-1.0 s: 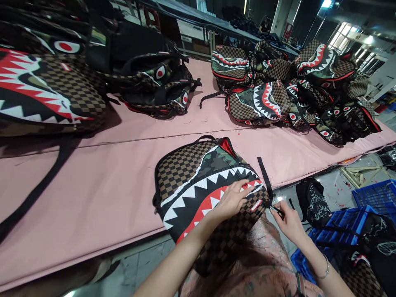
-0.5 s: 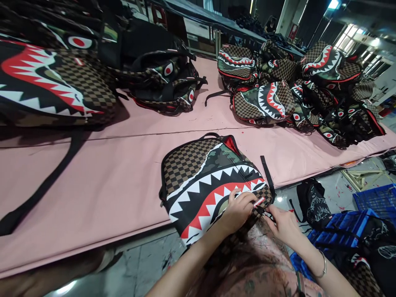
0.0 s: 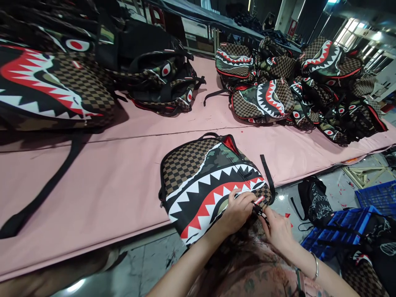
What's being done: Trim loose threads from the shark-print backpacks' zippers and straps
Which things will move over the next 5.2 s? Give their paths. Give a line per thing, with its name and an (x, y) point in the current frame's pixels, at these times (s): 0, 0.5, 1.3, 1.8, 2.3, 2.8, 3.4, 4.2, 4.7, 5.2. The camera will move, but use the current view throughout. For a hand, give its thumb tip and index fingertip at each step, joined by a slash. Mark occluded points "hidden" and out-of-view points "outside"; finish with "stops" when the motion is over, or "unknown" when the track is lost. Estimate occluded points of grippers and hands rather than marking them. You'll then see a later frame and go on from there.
checkered shark-print backpack: (213, 194) (215, 196) (218, 197) (216, 200) stops
thread snips with red charm: (260, 212) (274, 193) (272, 190) (264, 197) (264, 194) (272, 187) (271, 185) (263, 191) stops
left hand: (253, 206)/(256, 207) (253, 217)/(259, 213) (253, 238)/(255, 244) (253, 240)/(256, 245) (258, 239)/(263, 234) (255, 225)/(262, 216) stops
right hand: (262, 216)/(263, 216) (275, 197)/(273, 194) (273, 191)/(270, 190) (265, 197)/(263, 196) (266, 192)/(264, 193) (272, 189)/(274, 189) (271, 188)/(273, 188) (262, 197)/(264, 196) stops

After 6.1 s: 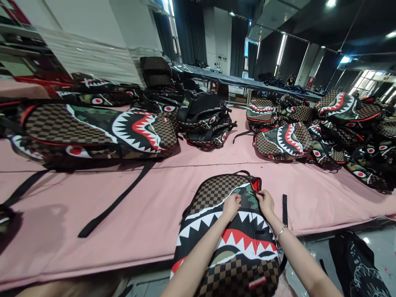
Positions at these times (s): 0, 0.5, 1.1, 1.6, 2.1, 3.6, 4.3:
checkered shark-print backpack: (228, 239) (228, 230) (229, 229) (251, 226) (261, 211) stops
thread snips with red charm: (259, 194) (254, 192) (273, 199) (334, 261) (314, 242) (244, 243) (241, 242)
left hand: (242, 200)/(244, 202) (247, 189)/(244, 189) (259, 233)/(257, 225) (253, 229)/(254, 219) (227, 275)/(225, 279) (238, 256)/(232, 246) (238, 255)/(233, 247)
right hand: (260, 194)/(259, 194) (256, 193)/(254, 193) (274, 199)/(272, 199) (336, 261)/(333, 260) (315, 238)/(313, 233) (251, 241)/(247, 239) (248, 239)/(245, 240)

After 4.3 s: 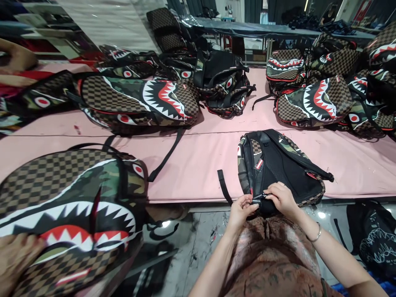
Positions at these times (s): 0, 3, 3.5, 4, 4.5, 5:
thread snips with red charm: (261, 196) (251, 189) (251, 190) (252, 188) (264, 187) (262, 210)
left hand: (258, 206)/(254, 199) (246, 195)/(246, 195) (246, 196)/(246, 196) (257, 224)/(253, 208) (180, 235)/(178, 208) (250, 226)/(247, 193)
right hand: (267, 195)/(264, 195) (256, 190)/(253, 187) (255, 190)/(253, 190) (250, 188)/(253, 190) (263, 188)/(265, 184) (267, 213)/(261, 209)

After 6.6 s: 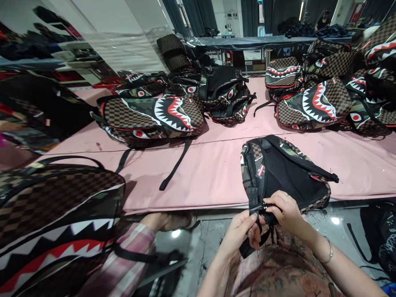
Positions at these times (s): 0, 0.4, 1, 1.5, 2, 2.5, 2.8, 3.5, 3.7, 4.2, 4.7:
thread snips with red charm: (262, 207) (261, 207) (275, 194) (257, 194) (258, 198) (254, 199) (257, 196) (262, 201) (257, 202) (258, 202) (264, 198)
left hand: (257, 215)/(261, 222) (253, 215)/(257, 223) (259, 205)/(256, 207) (245, 200)/(247, 199) (243, 196)/(242, 194) (247, 201)/(248, 200) (242, 196)/(247, 205) (247, 197)/(244, 205) (247, 197)/(243, 205) (249, 199)/(245, 206) (248, 201)/(247, 205)
right hand: (269, 205)/(264, 205) (269, 205)/(265, 207) (268, 192)/(274, 201) (254, 194)/(254, 198) (253, 200)/(251, 199) (251, 203)/(251, 201) (254, 202)/(255, 199) (265, 202)/(261, 197) (261, 205)/(257, 198) (262, 203)/(258, 198) (266, 200)/(261, 196)

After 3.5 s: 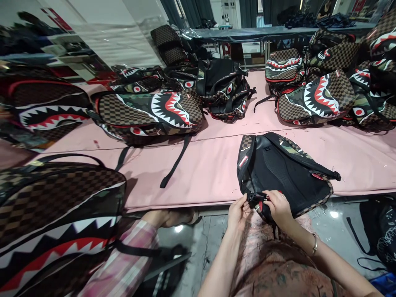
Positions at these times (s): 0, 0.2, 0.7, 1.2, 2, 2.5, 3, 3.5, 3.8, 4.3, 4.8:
checkered shark-print backpack: (282, 175) (282, 175) (283, 176) (283, 176) (284, 176) (283, 177) (276, 179) (250, 189) (254, 187) stops
thread snips with red charm: (263, 198) (259, 199) (260, 199) (266, 195) (262, 199) (269, 196) (281, 189) (312, 210) (308, 209) (285, 206) (286, 199)
left hand: (248, 195)/(245, 202) (248, 194)/(245, 202) (250, 196)/(247, 203) (249, 198)/(249, 202) (256, 202)/(256, 196) (254, 196)/(255, 200) (233, 200)/(233, 201) (203, 193)/(204, 192) (247, 203)/(248, 198) (272, 202)/(273, 202) (273, 201)/(274, 204)
right hand: (266, 199)/(262, 194) (263, 202)/(259, 195) (263, 200)/(259, 195) (268, 197)/(262, 193) (266, 200)/(263, 193) (270, 197)/(266, 195) (284, 193)/(281, 186) (307, 214)/(304, 207) (298, 216)/(298, 209) (275, 214)/(276, 205) (289, 201)/(288, 201)

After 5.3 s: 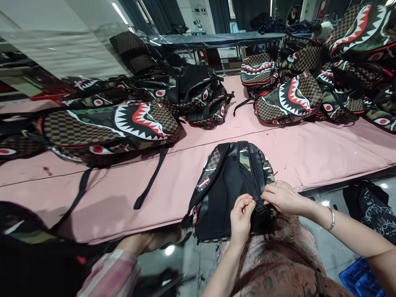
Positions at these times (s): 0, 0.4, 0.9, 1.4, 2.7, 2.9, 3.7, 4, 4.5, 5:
thread snips with red charm: (264, 199) (269, 206) (262, 210) (261, 196) (259, 198) (257, 199) (259, 198) (262, 199) (256, 201) (260, 201)
left hand: (253, 202)/(254, 206) (240, 192)/(248, 201) (250, 190)/(246, 197) (247, 193)/(243, 199) (248, 194)/(243, 198) (247, 194)/(243, 198) (244, 194)/(241, 199) (238, 194)/(238, 197) (246, 202)/(244, 199) (256, 196)/(253, 200)
right hand: (265, 200)/(266, 201) (263, 217)/(263, 203) (265, 212)/(262, 211) (267, 196)/(264, 194) (264, 198)/(262, 197) (262, 200)/(260, 198) (264, 197)/(262, 197) (258, 204)/(256, 199) (252, 206)/(255, 204) (256, 206)/(258, 203)

